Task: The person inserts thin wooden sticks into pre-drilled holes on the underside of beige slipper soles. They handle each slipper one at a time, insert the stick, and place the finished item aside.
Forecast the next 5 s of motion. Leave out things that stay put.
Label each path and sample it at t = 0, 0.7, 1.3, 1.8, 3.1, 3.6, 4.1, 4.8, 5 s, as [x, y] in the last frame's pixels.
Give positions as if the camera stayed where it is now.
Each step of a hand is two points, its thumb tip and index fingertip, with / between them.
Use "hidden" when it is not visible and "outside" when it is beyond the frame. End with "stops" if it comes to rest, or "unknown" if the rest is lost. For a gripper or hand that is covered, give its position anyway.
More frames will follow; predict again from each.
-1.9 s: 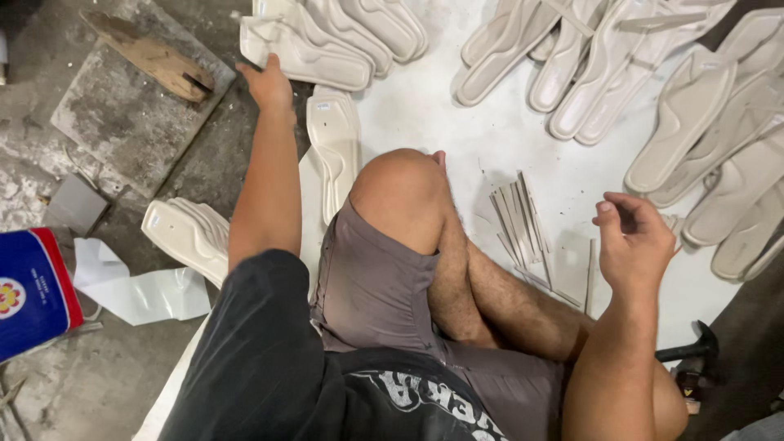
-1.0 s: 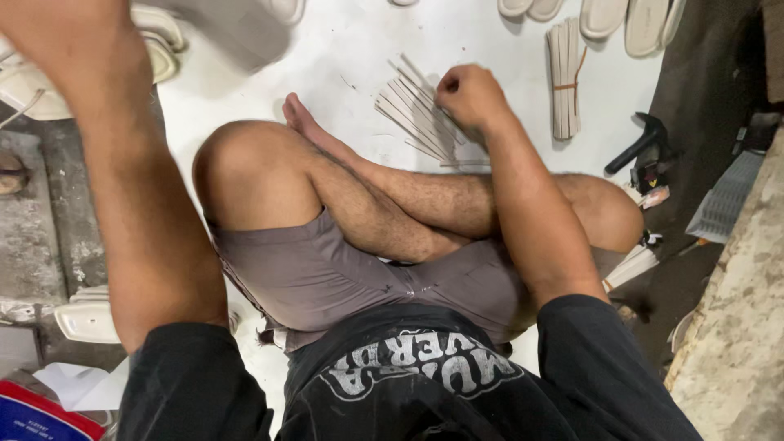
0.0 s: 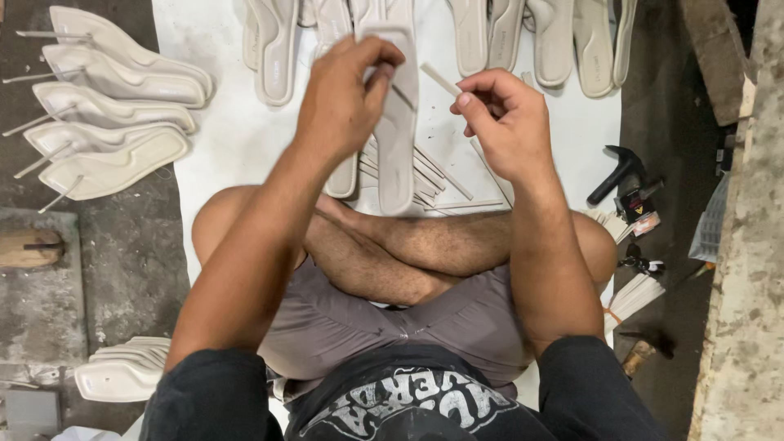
beige slipper sole: [394, 116] [449, 124] [461, 137] [469, 147] [482, 128] [487, 119] [486, 120] [482, 104] [476, 111]
thin beige stick: [448, 86] [491, 95] [502, 71] [468, 125] [506, 122] [489, 133] [470, 122] [471, 115] [475, 115]
left hand: [381, 74]/[388, 62] [424, 96]/[420, 85] [427, 103]/[420, 99] [438, 116]/[437, 112] [443, 125]/[444, 47] [450, 133]/[449, 48] [450, 136]/[458, 73] [436, 124]/[461, 74] [435, 111]/[458, 78]
right hand: [462, 99]/[462, 89] [486, 90]/[490, 80] [527, 58]/[544, 46] [449, 120]/[452, 105] [457, 118]/[462, 115] [461, 114]/[464, 106] [458, 118]/[469, 104] [459, 112]/[465, 107] [459, 112]/[461, 108]

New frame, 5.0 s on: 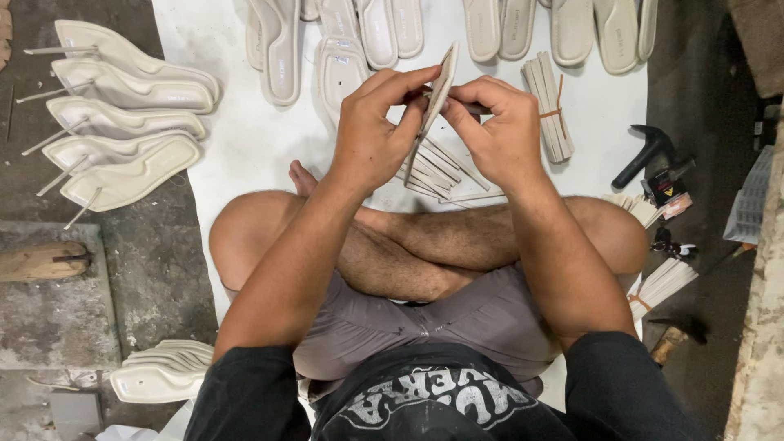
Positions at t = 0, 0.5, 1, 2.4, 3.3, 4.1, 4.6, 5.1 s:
beige slipper sole: [430, 113] [431, 122] [415, 116] [140, 94] stops
thin beige stick: [461, 103] [459, 105] [467, 106] hidden [54, 62] stops
thin beige stick: hidden hidden hidden [438, 115] [443, 99] [450, 92] [435, 107] [445, 95]
left hand: [418, 104]/[437, 67] [406, 98]/[427, 69] [434, 128]/[434, 77] [403, 62]/[388, 32] [411, 90]/[398, 82] [418, 91]/[418, 79] [405, 98]/[405, 101] [349, 93]/[309, 59]
right hand: [443, 102]/[445, 98] [445, 106]/[452, 99] [459, 99]/[462, 98] [455, 59]/[456, 57] [423, 98]/[420, 83] [425, 89]/[432, 84] [412, 112]/[418, 102] [422, 96]/[428, 86]

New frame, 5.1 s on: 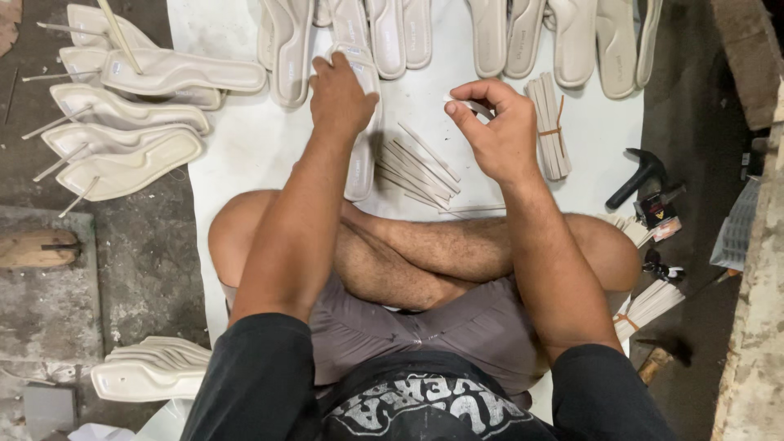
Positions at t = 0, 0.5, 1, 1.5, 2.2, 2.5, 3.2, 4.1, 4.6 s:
beige slipper sole: [359, 116] [399, 119] [447, 130] [441, 133] [441, 135] [439, 140] [451, 140] [466, 132] [442, 137]
thin beige stick: [472, 105] [470, 108] [465, 101] [469, 103] [479, 110] [473, 111] [478, 111] [459, 97] [438, 103]
left hand: [372, 98]/[338, 62] [398, 85]/[387, 67] [451, 90]/[441, 71] [461, 88]/[457, 66] [455, 106]/[456, 93] [451, 103]/[452, 94] [439, 103]/[464, 62] [459, 115]/[462, 73] [426, 103]/[425, 87]
right hand: [451, 104]/[456, 96] [452, 103]/[454, 95] [459, 97]/[465, 91] [465, 105]/[469, 82] [465, 109]/[476, 93] [462, 109]/[470, 90] [466, 102]/[468, 98] [453, 102]/[465, 78] [449, 107]/[466, 94]

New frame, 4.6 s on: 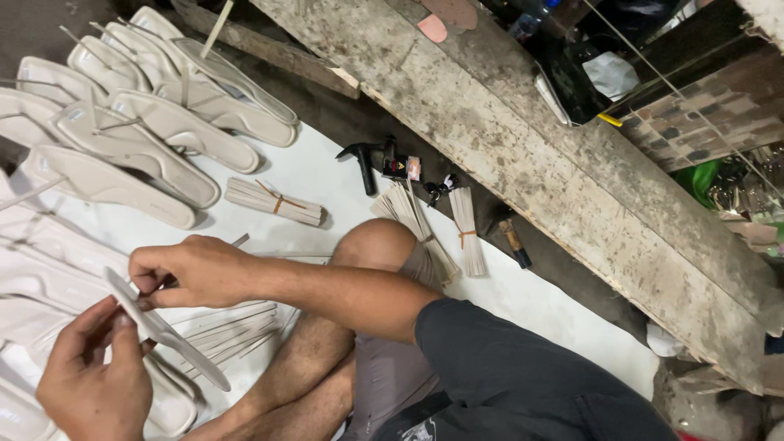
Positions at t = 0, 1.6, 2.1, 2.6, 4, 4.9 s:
beige slipper sole: [163, 331] hidden outside outside stops
beige slipper sole: hidden hidden hidden hidden [152, 313] [202, 318]
thin beige stick: [202, 263] hidden hidden outside stops
thin beige stick: hidden hidden [230, 291] [211, 302] [138, 238] [213, 231]
left hand: [125, 320]/[115, 309] outside outside unknown
right hand: [147, 306]/[153, 285] [213, 243]/[213, 249] [244, 293]/[248, 275] [227, 293]/[228, 286] [158, 265]/[175, 254] [153, 289]/[150, 279]

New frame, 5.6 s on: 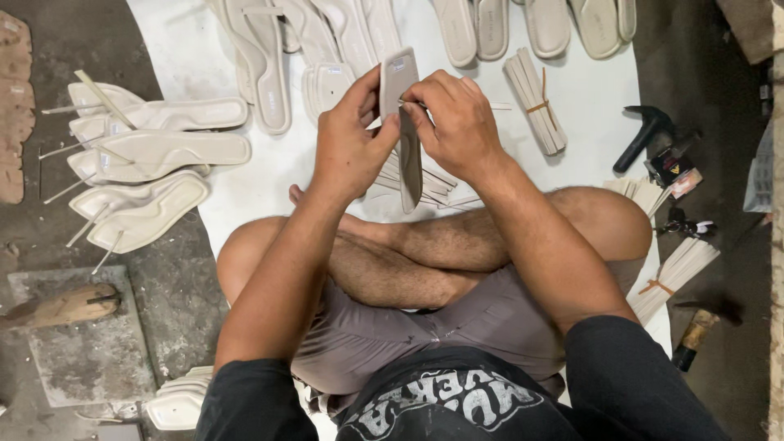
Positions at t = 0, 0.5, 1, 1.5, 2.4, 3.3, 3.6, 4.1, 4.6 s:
beige slipper sole: [404, 129] [400, 130] [400, 131] [397, 133] [197, 202] [157, 200] stops
beige slipper sole: hidden hidden hidden hidden [329, 152] [329, 152] [334, 142] [351, 131] [391, 138]
thin beige stick: [459, 104] [457, 109] [451, 103] [433, 110] [152, 179] [106, 203] stops
thin beige stick: hidden hidden hidden hidden hidden [399, 149] [391, 157] [414, 75] [435, 86]
left hand: [397, 115]/[384, 66] [398, 121]/[393, 68] [390, 104]/[400, 77] [375, 101]/[397, 83] [175, 199]/[136, 196] unknown
right hand: [410, 105]/[414, 99] [411, 111]/[409, 97] [410, 107]/[431, 87] [416, 109]/[419, 104] [443, 114]/[444, 113] [394, 143]/[396, 143] [386, 149]/[386, 143] [426, 64]/[432, 55] [373, 119]/[372, 100]

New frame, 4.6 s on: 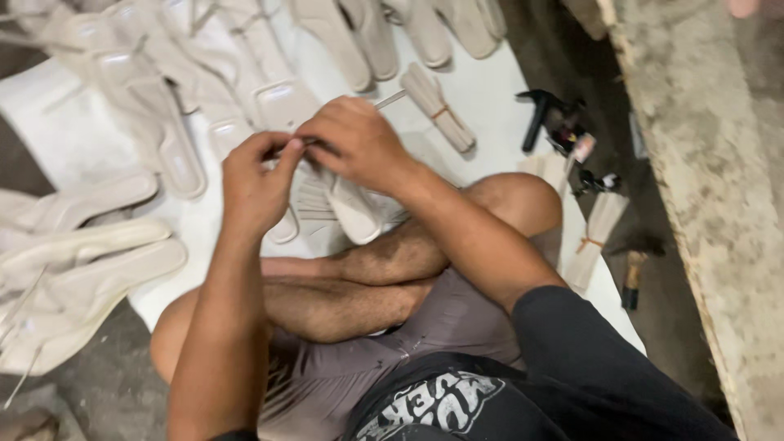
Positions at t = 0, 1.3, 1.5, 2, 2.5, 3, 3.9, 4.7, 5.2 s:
beige slipper sole: [325, 172] [315, 172] [327, 165] [323, 152] [300, 149] [299, 152] [304, 171] [310, 179] [317, 164]
thin beige stick: [361, 113] [382, 126] [384, 132] [386, 122] [354, 133] [355, 132] [343, 135] [334, 140] [336, 126]
left hand: [297, 142]/[294, 139] [322, 154]/[309, 115] [327, 154]/[313, 111] [333, 153]/[325, 112] [321, 150]/[318, 124] [311, 138]/[314, 124] [308, 138]/[306, 119] [306, 144]/[320, 117] [291, 135]/[293, 115]
right hand: [307, 152]/[302, 134] [329, 139]/[326, 131] [332, 134]/[327, 121] [343, 123]/[356, 109] [340, 134]/[353, 124] [339, 135]/[341, 128] [329, 139]/[331, 133] [341, 135]/[342, 143] [342, 128]/[346, 132]

